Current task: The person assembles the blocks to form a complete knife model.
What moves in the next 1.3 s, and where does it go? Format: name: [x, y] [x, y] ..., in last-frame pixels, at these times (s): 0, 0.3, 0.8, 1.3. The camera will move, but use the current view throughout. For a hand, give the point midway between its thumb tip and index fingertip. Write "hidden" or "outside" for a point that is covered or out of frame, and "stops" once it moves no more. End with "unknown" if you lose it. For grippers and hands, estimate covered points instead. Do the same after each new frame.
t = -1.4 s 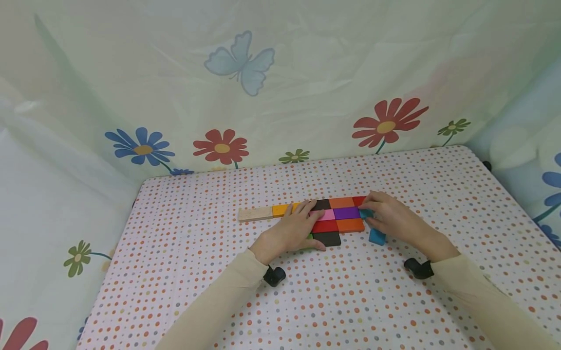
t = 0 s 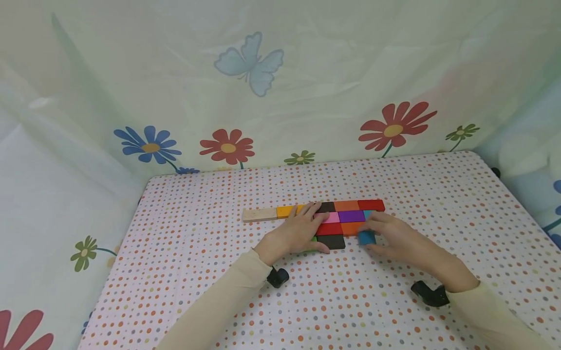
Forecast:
small blue wooden block: [366, 237] [354, 239] stops
right hand: [373, 242] [362, 243] stops

